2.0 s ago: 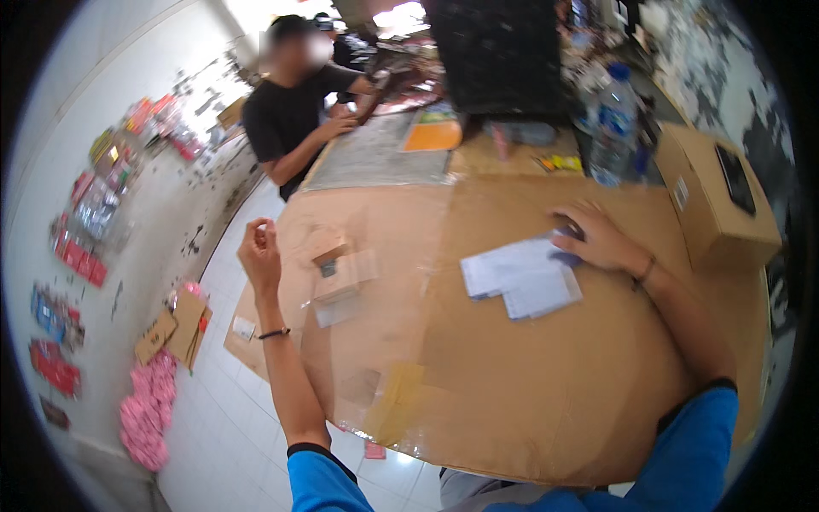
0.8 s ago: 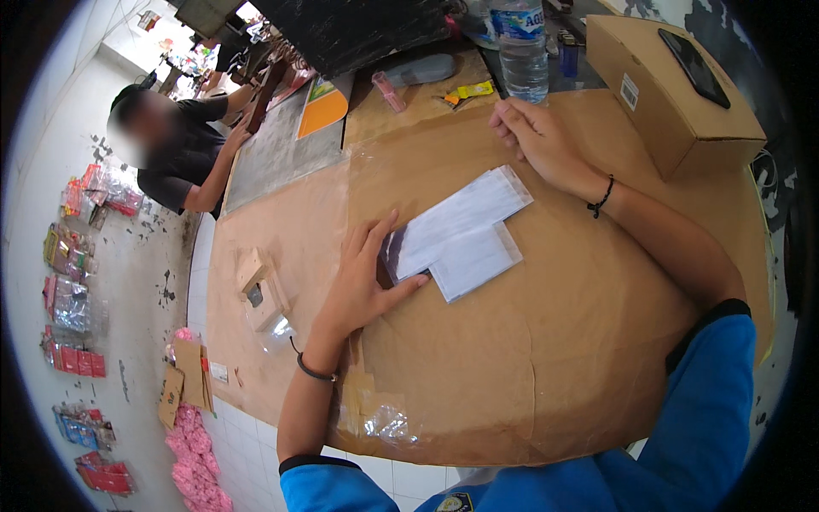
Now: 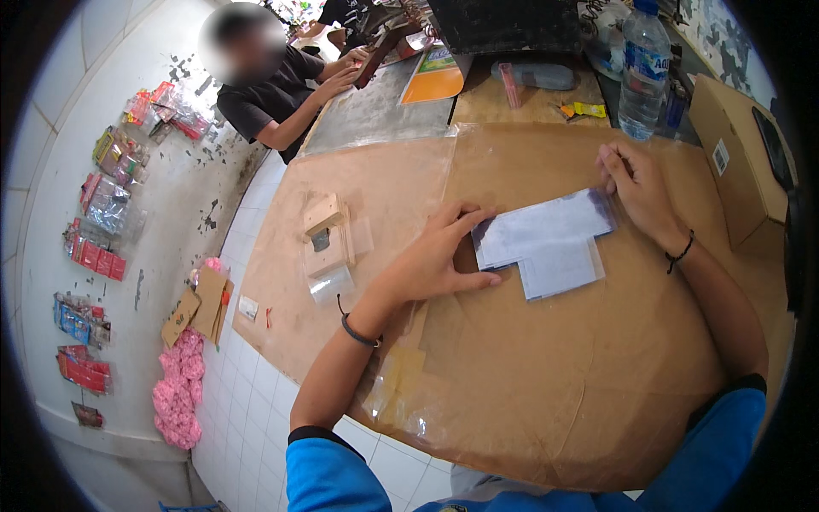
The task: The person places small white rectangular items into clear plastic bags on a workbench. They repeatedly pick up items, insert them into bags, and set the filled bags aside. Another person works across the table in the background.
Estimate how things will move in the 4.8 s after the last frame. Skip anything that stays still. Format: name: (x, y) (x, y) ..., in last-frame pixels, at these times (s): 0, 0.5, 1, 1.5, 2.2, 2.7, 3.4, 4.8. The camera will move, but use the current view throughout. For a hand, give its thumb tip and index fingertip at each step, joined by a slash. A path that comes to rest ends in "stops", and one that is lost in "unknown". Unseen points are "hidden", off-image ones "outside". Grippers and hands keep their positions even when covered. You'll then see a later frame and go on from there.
left hand: (494, 280)/(493, 214) (492, 281)/(489, 218) (493, 281)/(488, 217) (479, 284)/(487, 221) (476, 291)/(487, 221) (481, 284)/(483, 222) (490, 278)/(483, 222) (488, 278)/(483, 223)
right hand: (602, 150)/(601, 169) (599, 157)/(605, 175) (597, 159)/(599, 166) (595, 178)/(592, 154) (603, 261)/(582, 178) (603, 256)/(582, 193) stops

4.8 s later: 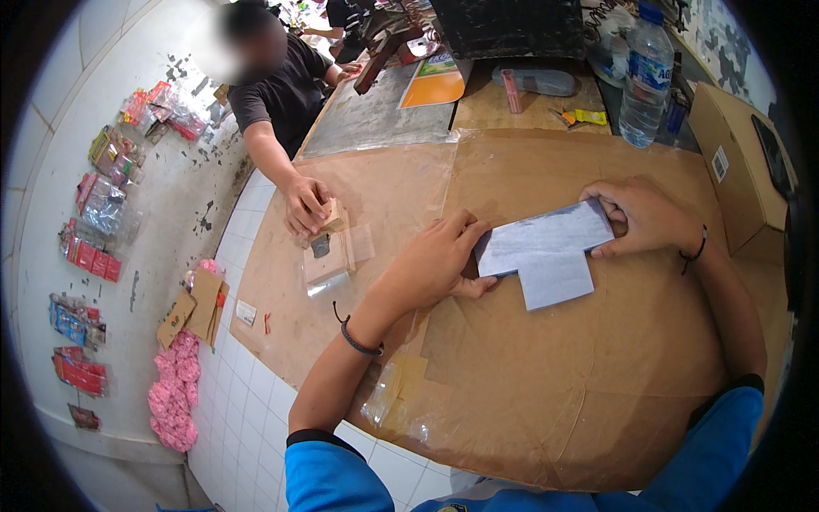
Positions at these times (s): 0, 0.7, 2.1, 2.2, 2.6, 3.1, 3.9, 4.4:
stack of T-shaped clear plastic sheets: (546, 247) (539, 208) (547, 212) (548, 212) (548, 216) (542, 208) (544, 209) (548, 211)
left hand: (490, 283)/(485, 228) (471, 225)/(472, 233) (497, 254)/(480, 246) (497, 255)/(477, 250) (503, 265)/(483, 250) (500, 258)/(487, 241) (496, 249)/(488, 236) (499, 250)/(486, 240)
right hand: (601, 260)/(588, 202) (590, 216)/(592, 202) (588, 232)/(592, 208) (590, 234)/(598, 210) (592, 240)/(600, 212) (584, 229)/(601, 211) stops

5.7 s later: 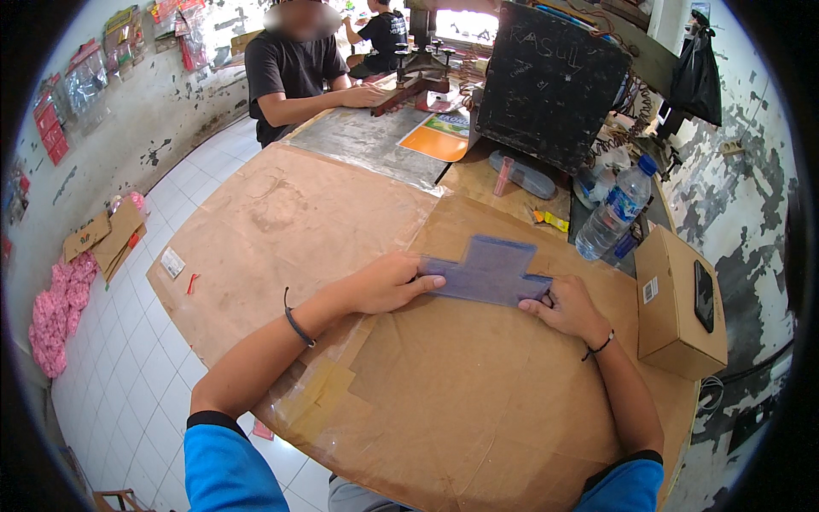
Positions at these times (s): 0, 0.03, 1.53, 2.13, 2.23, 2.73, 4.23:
left hand: (442, 281)/(443, 278) (442, 282)/(442, 279) (444, 272)/(440, 261) (445, 276)/(431, 266) (447, 279)/(429, 268) (448, 282)/(431, 269) (441, 282)/(443, 262)
right hand: (519, 308)/(549, 306) (520, 308)/(549, 307) (537, 281)/(541, 287) (543, 282)/(540, 277) (544, 282)/(542, 276) (548, 281)/(547, 276) (519, 294)/(533, 283)

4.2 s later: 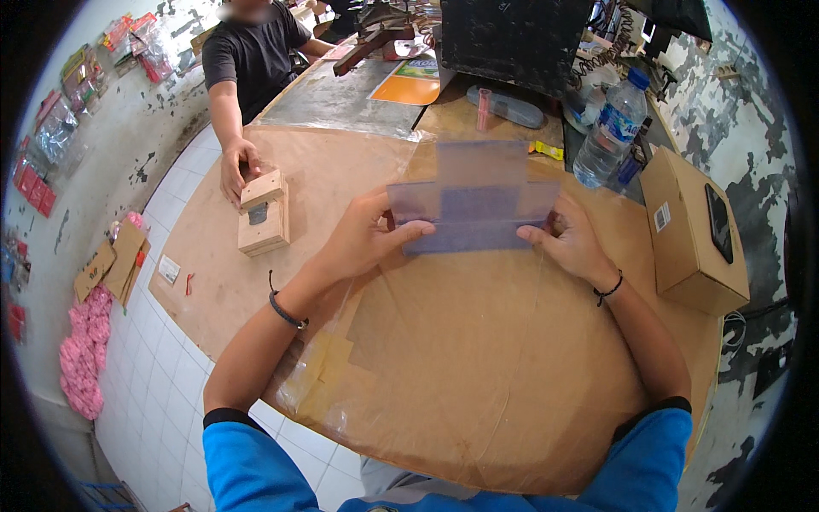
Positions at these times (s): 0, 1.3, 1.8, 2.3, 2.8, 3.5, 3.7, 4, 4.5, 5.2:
stack of T-shaped clear plastic sheets: (477, 215) (476, 221) (481, 236) (463, 270) (464, 290) (466, 305) (451, 308) (461, 308) stops
left hand: (428, 232)/(427, 210) (428, 251)/(425, 223) (418, 246)/(424, 227) (397, 304)/(438, 222) (395, 308)/(449, 245) (425, 305)/(454, 257) (441, 311)/(457, 251) (450, 303)/(458, 247) (454, 302)/(465, 247) (455, 307)/(452, 259)
right hand: (518, 233)/(533, 220) (518, 241)/(522, 217) (531, 239)/(529, 228) (531, 294)/(510, 226) (525, 314)/(493, 241) (516, 304)/(496, 244) (469, 329)/(457, 277) (467, 307)/(470, 249) (472, 301)/(474, 245) (474, 308)/(474, 268)

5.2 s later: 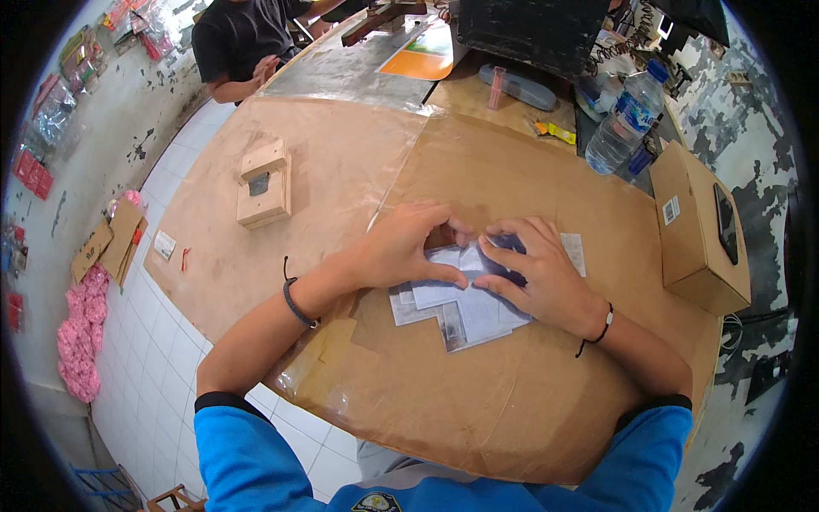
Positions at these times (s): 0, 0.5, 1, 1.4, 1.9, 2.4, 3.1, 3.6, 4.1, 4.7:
stack of T-shaped clear plastic sheets: (473, 284) (475, 285) (474, 284) (474, 285) (474, 284) (473, 285) (482, 277) (454, 278) (451, 280) (450, 285)
left hand: (464, 287)/(461, 237) (464, 288)/(463, 238) (463, 287)/(462, 238) (462, 289)/(463, 236) (458, 290)/(474, 225) (454, 282)/(459, 242) (449, 306)/(481, 233) (429, 292)/(444, 225) (467, 285)/(473, 228) (473, 289)/(483, 213)
right hand: (482, 289)/(484, 248) (484, 289)/(484, 241) (480, 283)/(485, 237) (480, 285)/(485, 244) (479, 286)/(479, 234) (480, 295)/(486, 226) (532, 294)/(517, 222) (516, 290)/(502, 223) (505, 287)/(494, 224) (490, 282)/(490, 207)

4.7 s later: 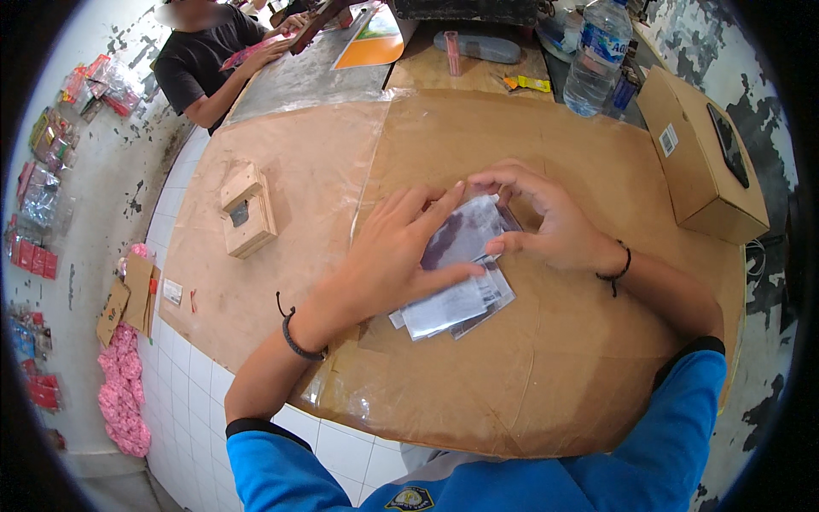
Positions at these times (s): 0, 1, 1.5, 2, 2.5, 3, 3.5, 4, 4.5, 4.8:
stack of T-shaped clear plastic sheets: (448, 269) (438, 299) (438, 299) (438, 299) (438, 299) (438, 299) (438, 299) (450, 268) (458, 263) (458, 263)
single T-shaped clear plastic sheet: (463, 238) (490, 281) (503, 290) (498, 285) (498, 283) (492, 280) (432, 197) (442, 245) (379, 256) (250, 236)
left hand: (471, 269)/(463, 187) (461, 229)/(482, 222) (466, 246)/(493, 230) (464, 247)/(489, 236) (468, 243)/(493, 227) (453, 220)/(484, 217) (376, 172)/(382, 165) (391, 323)/(409, 223) (355, 244)/(357, 225) (228, 232)/(230, 249)
right hand: (486, 259)/(470, 179) (479, 246)/(460, 205) (480, 251)/(459, 212) (486, 256)/(457, 226) (489, 250)/(463, 227) (481, 258)/(483, 247) (543, 160)/(527, 161) (509, 180)/(507, 186) (350, 275)/(303, 175) (256, 209)/(282, 198)

